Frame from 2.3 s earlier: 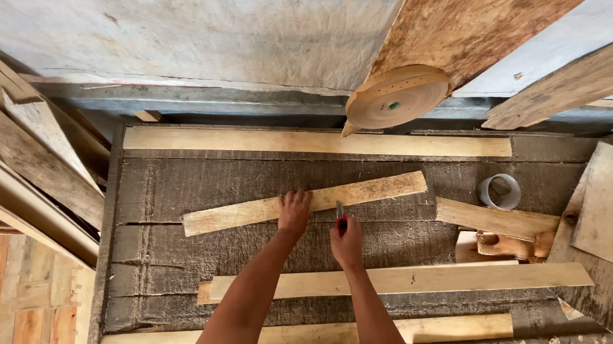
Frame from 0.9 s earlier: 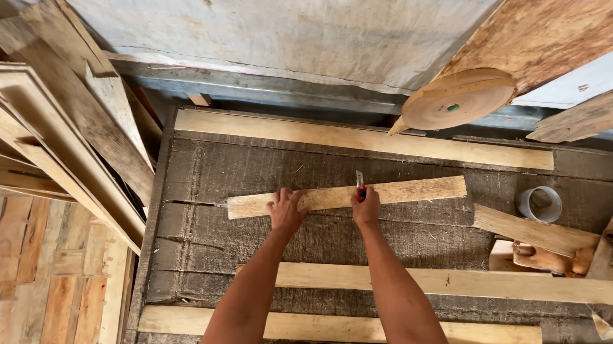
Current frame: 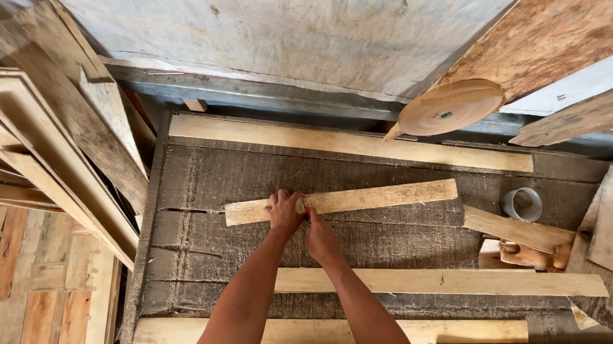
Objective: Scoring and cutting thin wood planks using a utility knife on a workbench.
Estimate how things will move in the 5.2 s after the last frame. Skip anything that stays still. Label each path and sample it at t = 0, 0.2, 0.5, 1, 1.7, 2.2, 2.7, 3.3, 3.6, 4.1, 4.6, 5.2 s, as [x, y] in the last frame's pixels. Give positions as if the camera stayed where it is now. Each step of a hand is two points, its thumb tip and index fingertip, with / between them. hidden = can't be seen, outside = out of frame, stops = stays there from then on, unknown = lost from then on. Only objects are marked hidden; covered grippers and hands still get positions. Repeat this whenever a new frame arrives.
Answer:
red utility knife: [308, 213] [307, 211] [307, 209] [304, 209] [305, 209] [319, 209] [324, 191] [307, 206] [306, 206] [305, 206] [304, 207] [305, 213]
left hand: [307, 213]/[301, 196] [306, 213]/[302, 195] [304, 213]/[302, 194] [309, 206]/[301, 194] [306, 209]/[301, 194] [304, 214]/[298, 193] [304, 219]/[295, 193] [300, 214]/[298, 198] [300, 214]/[298, 198] [298, 213]/[297, 197] stops
right hand: [310, 229]/[312, 206] [307, 228]/[314, 205] [308, 228]/[314, 203] [302, 227]/[311, 202] [304, 226]/[312, 201] [313, 225]/[320, 209] [312, 209]/[329, 190] [307, 218]/[313, 193] [308, 220]/[314, 195] [307, 221]/[312, 195] [305, 223]/[310, 197] [306, 230]/[311, 203]

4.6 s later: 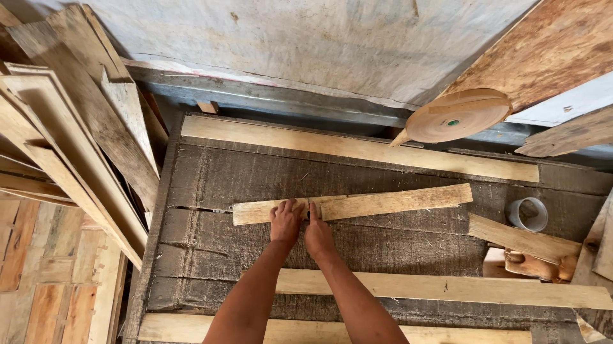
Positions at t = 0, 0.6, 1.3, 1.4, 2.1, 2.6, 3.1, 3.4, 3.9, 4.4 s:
red utility knife: [309, 213] [311, 219] [319, 229] [315, 221] [312, 213] [313, 230] [314, 214] stops
right hand: [310, 229]/[315, 203] [311, 237]/[317, 209] [317, 246]/[327, 221] [319, 237]/[325, 213] [316, 227]/[317, 205] [317, 247]/[318, 223] [316, 233]/[318, 206] stops

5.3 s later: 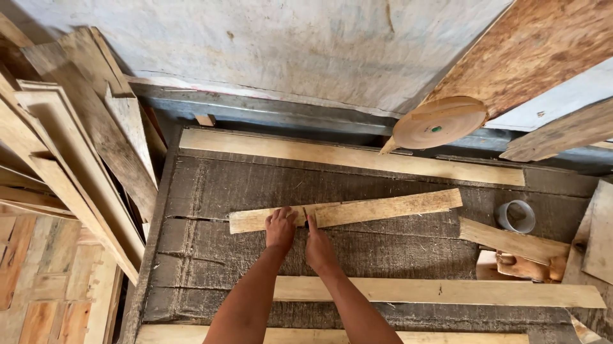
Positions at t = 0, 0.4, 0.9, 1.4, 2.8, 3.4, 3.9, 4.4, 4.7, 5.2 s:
red utility knife: [306, 222] [306, 219] [306, 218] [308, 247] [306, 220] [305, 220] [305, 219] [308, 241] [318, 226] [331, 205]
right hand: [311, 241]/[309, 214] [310, 234]/[310, 210] [309, 234]/[310, 210] [310, 260]/[313, 235] [309, 237]/[310, 211] [308, 234]/[310, 210] [310, 237]/[309, 213] [309, 257]/[312, 231] [315, 238]/[324, 224] [332, 214]/[339, 207]

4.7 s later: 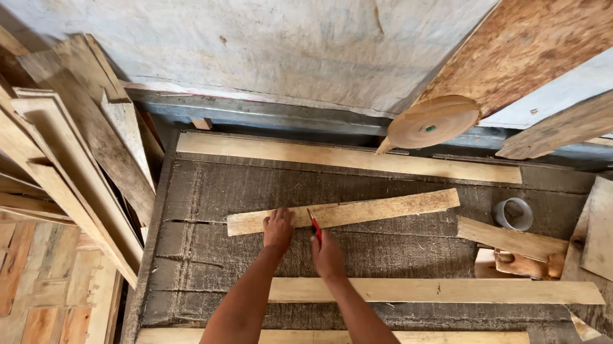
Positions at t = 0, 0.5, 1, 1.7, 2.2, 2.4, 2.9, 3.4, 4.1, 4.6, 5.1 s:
red utility knife: [315, 226] [328, 201] [321, 204] [326, 205] [326, 209] [324, 218] [315, 228] [312, 224] [313, 237] [353, 238] [366, 238]
thin wood plank with dark speckles: [303, 216] [303, 216] [303, 216] [303, 216] [303, 216] [303, 216] [303, 216] [303, 216] [303, 216] [373, 207] [372, 215]
thin tan wood plank: [387, 207] [390, 212] [390, 212] [391, 214] [391, 215] [395, 218] stops
short pale wood piece: hidden hidden [259, 225] [255, 233] [263, 244] [263, 246] [258, 252] stops
left hand: [290, 227]/[292, 211] [294, 219]/[286, 206] [301, 217]/[285, 207] [289, 219]/[280, 211] [302, 224]/[292, 212] [307, 233]/[300, 204] [299, 210]/[312, 205] [296, 214]/[311, 212] [295, 213]/[311, 210] [321, 228]/[320, 206] [324, 223]/[319, 218]
right hand: [312, 238]/[321, 224] [330, 214]/[336, 207] [314, 222]/[327, 212] [319, 217]/[327, 215] [321, 221]/[326, 219] [319, 230]/[323, 219] [312, 248]/[316, 227] [307, 246]/[314, 222] [310, 260]/[316, 236] [344, 247]/[346, 246] [353, 243]/[361, 235]

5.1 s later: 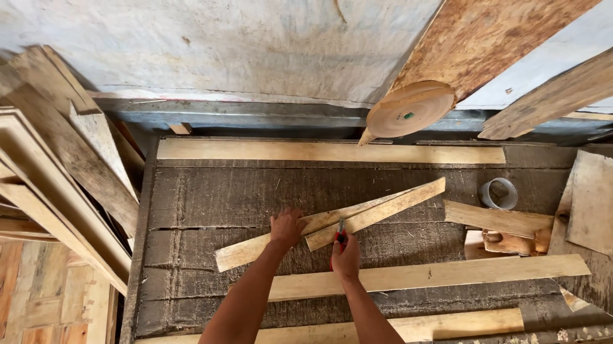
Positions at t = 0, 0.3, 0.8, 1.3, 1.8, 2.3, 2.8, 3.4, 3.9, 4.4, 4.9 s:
red utility knife: [341, 236] [341, 239] [333, 254] stops
thin wood plank with dark speckles: [352, 211] [340, 195] [339, 217] [340, 221] [336, 219] [322, 232] [316, 246] [325, 244] [307, 252] [246, 253] [177, 258]
left hand: [306, 222]/[300, 218] [291, 218]/[287, 219] [294, 233]/[279, 238] [295, 238]/[279, 245] [306, 234]/[307, 233] [297, 240]/[300, 237] [301, 263]/[302, 230] [307, 243]/[288, 223] [302, 256]/[298, 258] [245, 261]/[241, 258] [178, 265]/[172, 260]
right hand: [336, 240]/[344, 232] [336, 237]/[348, 228] [343, 218]/[338, 227] [341, 224]/[336, 231] [339, 224]/[330, 224] [331, 230]/[328, 235] [333, 243]/[333, 249] [337, 253]/[336, 254] [311, 258]/[313, 262] [260, 263]/[260, 262] [196, 267]/[201, 260]

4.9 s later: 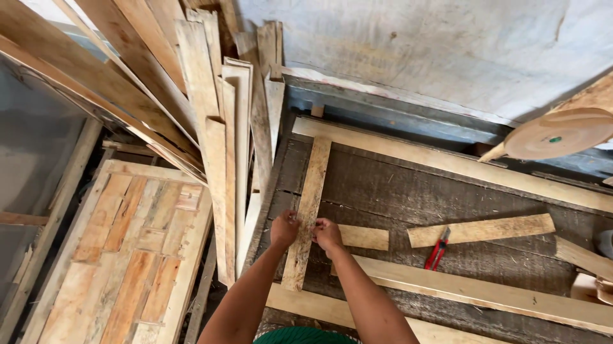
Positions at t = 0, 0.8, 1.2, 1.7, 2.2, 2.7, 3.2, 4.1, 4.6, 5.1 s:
thin wood plank with dark speckles: [307, 212] [289, 202] [291, 202] [288, 203] [287, 206] [287, 206] [287, 204] [286, 205] [290, 204] [359, 211]
left hand: [301, 219]/[294, 214] [280, 219]/[277, 212] [277, 223]/[276, 214] [277, 229]/[275, 212] [278, 232]/[275, 214] [276, 234]/[274, 214] [281, 231]/[275, 211] [276, 238]/[278, 213] [282, 226]/[277, 210] [341, 226]/[339, 214]
right hand: [312, 225]/[314, 221] [297, 218]/[300, 209] [294, 223]/[298, 218] [291, 227]/[294, 223] [290, 232]/[293, 224] [288, 237]/[293, 223] [287, 238]/[293, 221] [287, 243]/[288, 229] [286, 234]/[287, 234] [340, 244]/[340, 244]

